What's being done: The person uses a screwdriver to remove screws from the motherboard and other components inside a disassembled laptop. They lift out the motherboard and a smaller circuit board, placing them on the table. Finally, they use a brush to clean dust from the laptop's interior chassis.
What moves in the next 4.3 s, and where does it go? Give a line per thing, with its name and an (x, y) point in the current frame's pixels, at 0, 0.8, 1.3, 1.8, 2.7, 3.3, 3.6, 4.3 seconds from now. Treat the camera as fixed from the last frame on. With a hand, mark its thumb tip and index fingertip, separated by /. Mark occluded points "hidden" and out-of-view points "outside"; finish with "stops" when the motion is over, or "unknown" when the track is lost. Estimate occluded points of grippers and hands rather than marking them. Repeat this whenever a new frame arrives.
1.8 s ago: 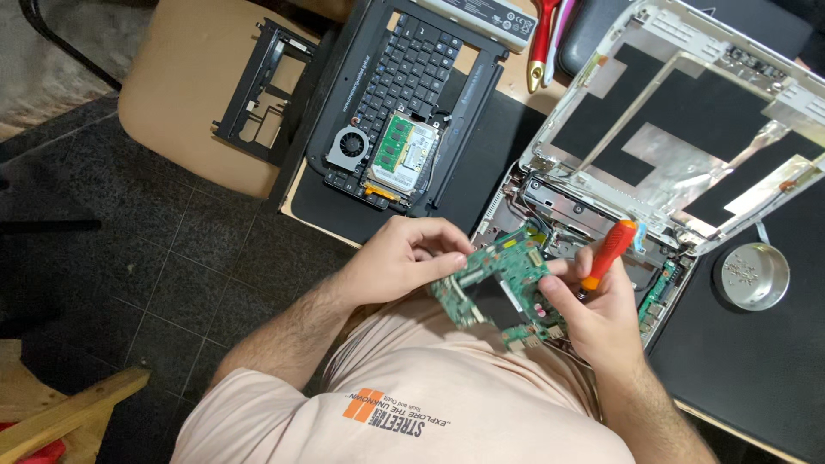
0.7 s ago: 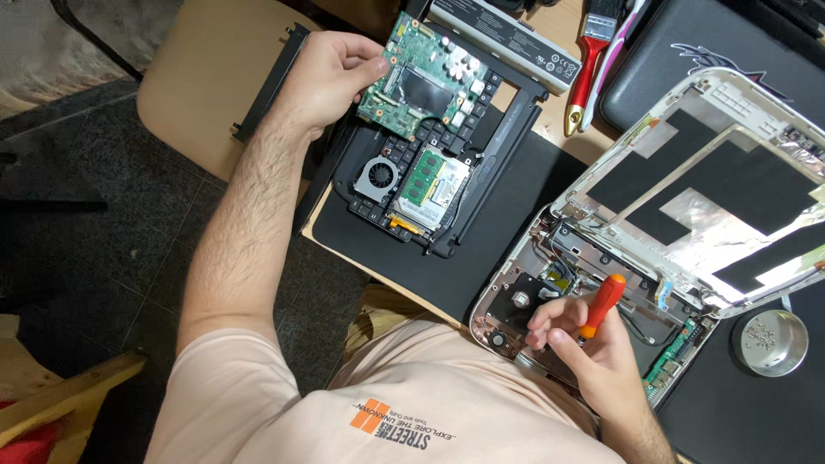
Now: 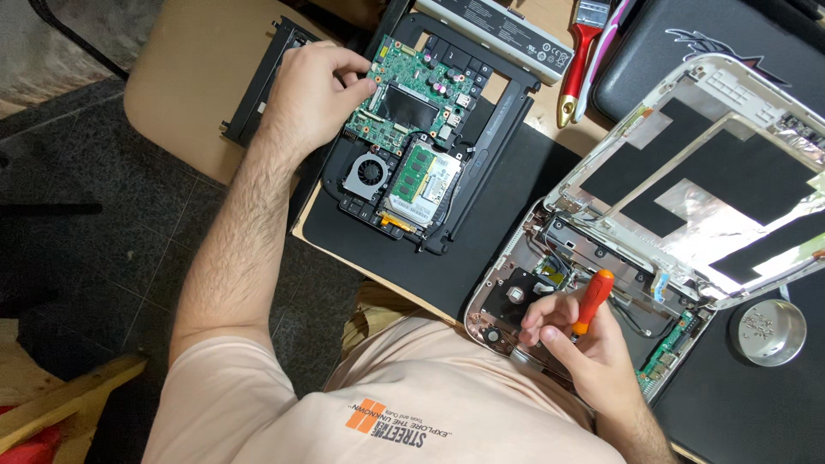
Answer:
red and orange screwdriver: (590, 305) (610, 349) (765, 399) (758, 391) (666, 396) (676, 413) (671, 419) (679, 421)
left hand: (375, 83)/(370, 71) (503, 302)/(479, 308) (501, 277)/(514, 288) (493, 275)/(514, 291) (619, 372)/(630, 358) (615, 374)/(624, 358) (618, 376)/(624, 358) (620, 375)/(617, 357)
right hand: (545, 328)/(571, 328) (599, 366)/(591, 377) (739, 389)/(736, 381) (736, 380)/(734, 373) (632, 376)/(691, 388) (681, 425)/(714, 416) (656, 427)/(681, 420) (670, 431)/(683, 413)

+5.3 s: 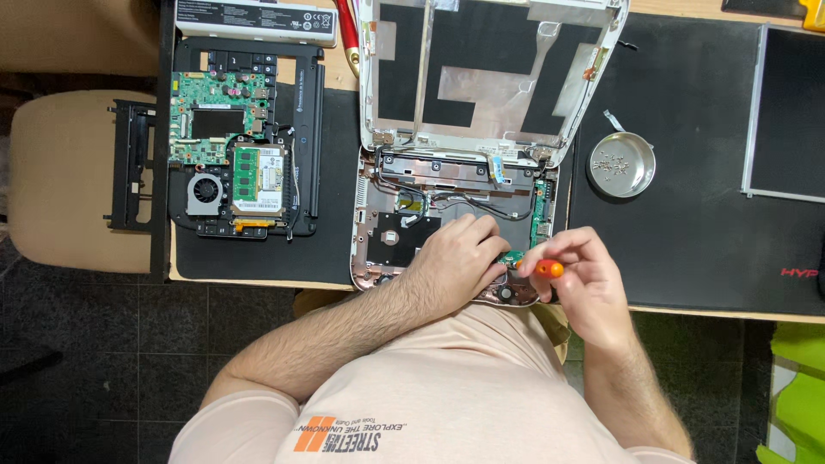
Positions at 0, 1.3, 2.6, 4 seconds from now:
red and orange screwdriver: (543, 268) (540, 270) (550, 251) (548, 251)
right hand: (560, 271)/(547, 250) (523, 284)/(539, 243) (537, 251)/(540, 237) (550, 254)/(550, 229)

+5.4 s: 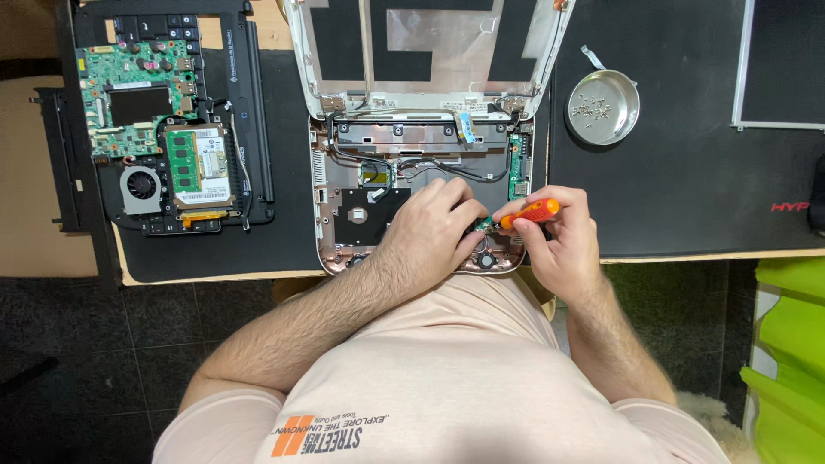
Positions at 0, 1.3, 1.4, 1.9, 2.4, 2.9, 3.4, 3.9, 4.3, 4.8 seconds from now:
red and orange screwdriver: (526, 215) (529, 225) (530, 219) (534, 216) (559, 207) (682, 131) (615, 127) (566, 126) (564, 129) (552, 127)
right hand: (515, 217)/(532, 199) (510, 232)/(516, 212) (518, 224)/(518, 195) (523, 216)/(525, 195) (569, 208)/(563, 190) (655, 117)/(673, 122) (580, 125)/(618, 108) (541, 129)/(589, 100) (543, 131)/(582, 104) (555, 130)/(557, 93)

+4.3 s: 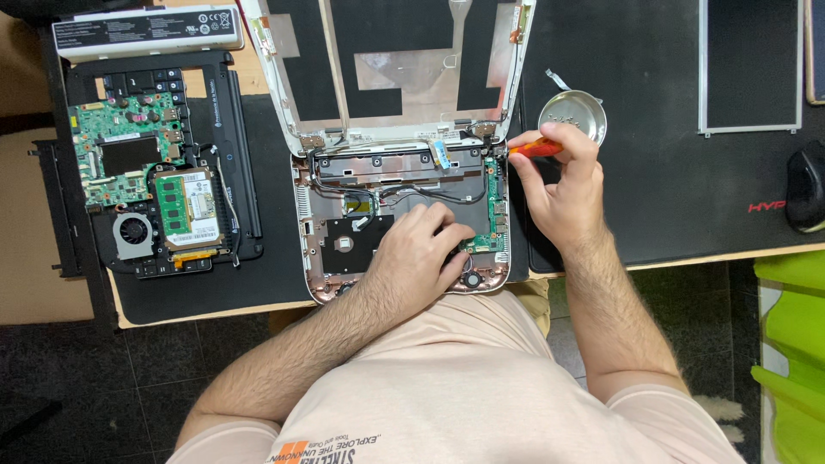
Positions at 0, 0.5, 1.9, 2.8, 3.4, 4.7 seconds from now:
right hand: (513, 152)/(546, 126) (523, 152)/(520, 118) (565, 136)/(535, 114) (563, 135)/(543, 126) (570, 134)/(560, 118) (562, 140)/(555, 120)

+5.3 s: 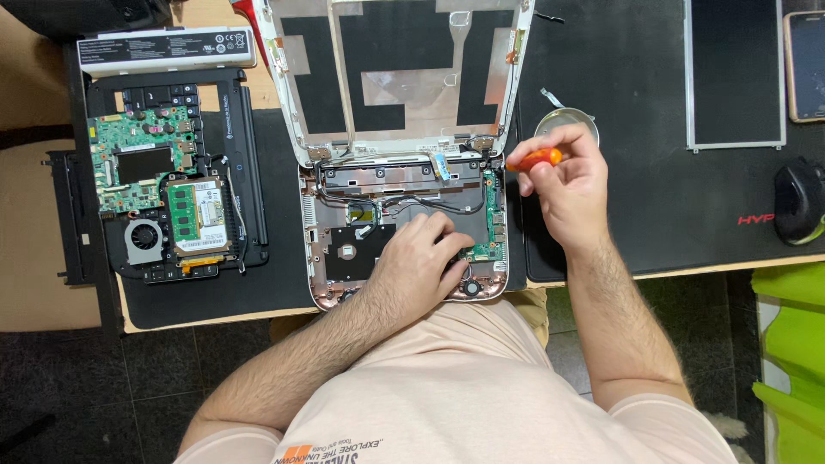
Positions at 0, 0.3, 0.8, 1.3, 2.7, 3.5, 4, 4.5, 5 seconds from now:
red and orange screwdriver: (532, 160) (532, 158) (531, 156) (533, 152) (638, 147) (470, 215) (444, 211) (352, 222) (269, 261)
small L-shaped green circuit board: (494, 224) (494, 224) (493, 227) (491, 234) (466, 243) (417, 226) (380, 255) (309, 279) (219, 301)
left hand: (465, 262)/(469, 243) (464, 262)/(468, 245) (465, 265)/(469, 246) (461, 271)/(463, 254) (427, 286)/(434, 266) (397, 295)/(381, 271) (342, 293)/(332, 281) (272, 304)/(270, 286) (188, 325)/(171, 291)
right hand: (537, 160)/(543, 139) (530, 164)/(549, 134) (527, 158)/(543, 134) (530, 155)/(536, 114) (621, 141)/(595, 153) (421, 248)/(456, 230) (401, 241)/(428, 231) (327, 269)/(348, 247) (260, 280)/(263, 268)

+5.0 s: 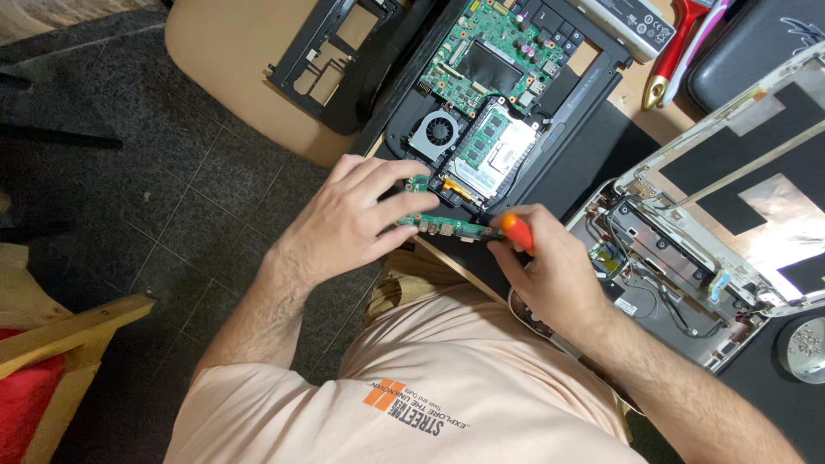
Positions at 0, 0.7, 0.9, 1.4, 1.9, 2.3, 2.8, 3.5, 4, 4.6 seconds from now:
red and orange screwdriver: (518, 235) (448, 243) (443, 253) (443, 253) (448, 255) (514, 331) (736, 395) (781, 383) (774, 390) (774, 390)
small L-shaped green circuit board: (441, 226) (410, 192) (407, 188) (413, 179) (420, 169) stops
open white laptop chassis: (690, 247) (690, 247) (690, 247) (690, 247) (690, 247) (690, 247) (690, 247) (690, 247) (658, 246) (677, 275)
left hand: (414, 228)/(441, 199) (389, 191)/(399, 139) (384, 186)/(395, 133) (390, 163)/(410, 115) (397, 171)/(416, 124) (478, 242)/(477, 228) (582, 257)/(612, 245) (562, 239)/(614, 226) (536, 258)/(585, 231) (560, 286)/(607, 257)
right hand: (492, 239)/(509, 236) (445, 228)/(467, 232) (442, 227)/(464, 234) (453, 216)/(472, 234) (444, 237)/(468, 238) (517, 341)/(532, 336) (727, 401)/(741, 390) (740, 374)/(756, 374) (696, 352)/(716, 341) (714, 387)/(735, 381)

